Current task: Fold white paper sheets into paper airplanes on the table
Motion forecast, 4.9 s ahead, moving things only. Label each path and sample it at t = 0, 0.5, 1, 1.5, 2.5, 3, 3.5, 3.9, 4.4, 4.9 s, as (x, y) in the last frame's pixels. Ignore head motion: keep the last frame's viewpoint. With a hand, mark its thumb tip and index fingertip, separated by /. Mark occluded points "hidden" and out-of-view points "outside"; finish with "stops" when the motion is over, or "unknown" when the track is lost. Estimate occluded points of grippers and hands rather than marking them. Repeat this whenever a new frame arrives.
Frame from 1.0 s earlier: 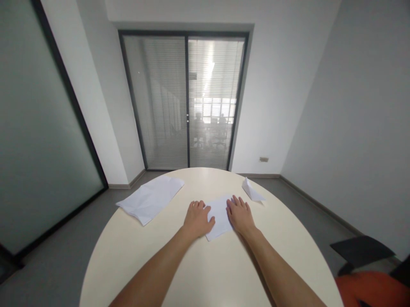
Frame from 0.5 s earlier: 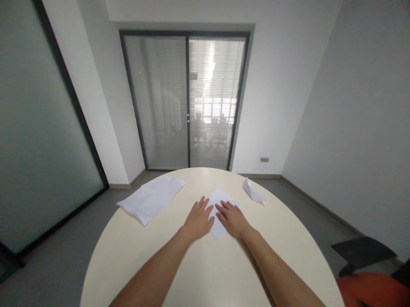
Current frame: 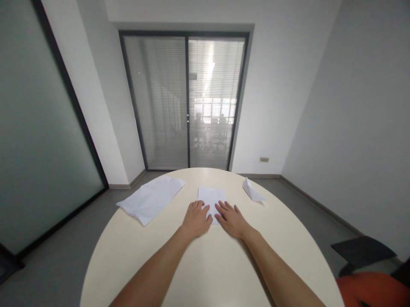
white folded paper sheet: (212, 206) (215, 206) (215, 207) (212, 207) (211, 205) (211, 211) (214, 212) stops
left hand: (210, 215)/(210, 208) (213, 219)/(216, 211) (204, 212)/(206, 204) (203, 210)/(204, 202) (206, 214)/(205, 203) (205, 212)/(206, 204) (207, 214)/(208, 204) (208, 217)/(212, 207) (208, 213)/(207, 204) (199, 208)/(203, 200)
right hand: (216, 215)/(215, 205) (219, 211)/(216, 201) (219, 211)/(222, 202) (213, 227)/(212, 209) (214, 217)/(217, 204) (212, 226)/(210, 213) (219, 216)/(218, 206) (215, 221)/(210, 210) (211, 229)/(211, 209) (214, 219)/(218, 204)

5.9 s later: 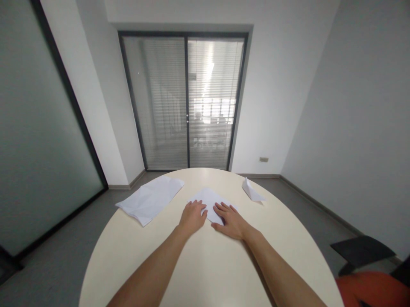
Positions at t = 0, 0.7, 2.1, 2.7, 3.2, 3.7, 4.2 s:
left hand: (206, 211)/(207, 206) (209, 216)/(212, 212) (206, 212)/(211, 205) (210, 214)/(210, 217) (212, 222)/(216, 221) (213, 225)/(219, 225) (218, 232)/(225, 226)
right hand: (212, 226)/(212, 206) (215, 219)/(214, 210) (226, 209)/(223, 200) (222, 210)/(219, 209) (220, 212)/(220, 205) (226, 208)/(228, 211) (226, 208)/(226, 208)

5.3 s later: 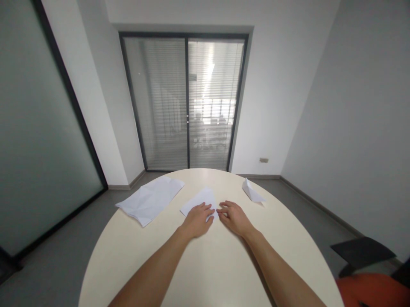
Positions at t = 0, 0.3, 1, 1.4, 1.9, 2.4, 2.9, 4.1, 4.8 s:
white folded paper sheet: (202, 206) (202, 206) (206, 208) (211, 202) (211, 203) (212, 203) (213, 204) (213, 207) (214, 208)
left hand: (213, 217)/(216, 211) (213, 218)/(216, 211) (205, 203)/(208, 200) (203, 202)/(206, 200) (203, 203)/(205, 201) (203, 207)/(205, 200) (204, 211)/(206, 200) (214, 219)/(209, 207) (214, 221)/(214, 212)
right hand: (220, 213)/(216, 211) (220, 214)/(216, 216) (215, 224)/(212, 216) (218, 211)/(216, 214) (219, 210)/(218, 215) (221, 212)/(220, 212) (221, 213)/(216, 206) (218, 218)/(212, 217) (218, 219)/(212, 210)

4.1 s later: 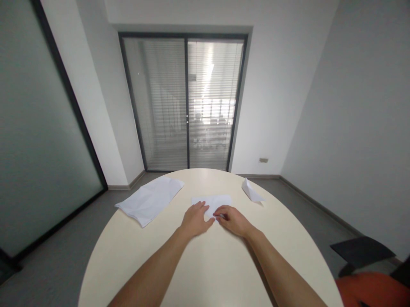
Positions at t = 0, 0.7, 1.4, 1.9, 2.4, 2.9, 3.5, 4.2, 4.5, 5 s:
left hand: (213, 218)/(209, 207) (214, 221)/(213, 212) (208, 213)/(208, 206) (202, 209)/(204, 208) (210, 215)/(207, 208) (215, 222)/(209, 208) (214, 219)/(210, 207) (211, 217)/(209, 212) (210, 218)/(209, 213) (210, 218)/(209, 198)
right hand: (218, 217)/(212, 217) (217, 219)/(212, 210) (219, 215)/(221, 204) (219, 214)/(221, 204) unknown

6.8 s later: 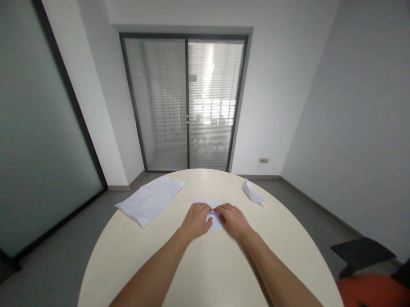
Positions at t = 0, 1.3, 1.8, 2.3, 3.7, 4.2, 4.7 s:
right hand: (223, 217)/(213, 212) (211, 227)/(217, 206) (211, 229)/(215, 206) (213, 224)/(219, 205) (219, 216)/(219, 204) (215, 221)/(214, 207) (213, 226)/(218, 205)

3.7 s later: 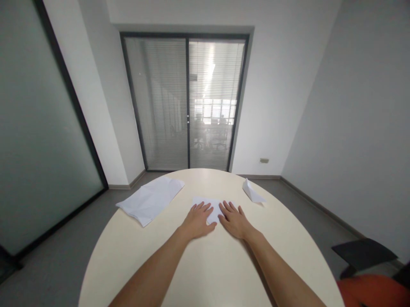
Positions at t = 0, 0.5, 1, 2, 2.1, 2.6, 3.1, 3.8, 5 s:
left hand: (215, 224)/(215, 209) (213, 221)/(213, 209) (209, 222)/(214, 210) (208, 216)/(215, 210) (208, 215)/(214, 210) (205, 212)/(209, 209) (203, 205)/(204, 204) (200, 200)/(199, 196) (198, 208)/(200, 204)
right hand: (219, 216)/(220, 204) (216, 221)/(215, 206) (214, 226)/(218, 205) (214, 222)/(215, 208) (214, 223)/(215, 207) (221, 213)/(218, 207) (227, 206)/(227, 205) (231, 198)/(235, 190) (232, 208)/(228, 208)

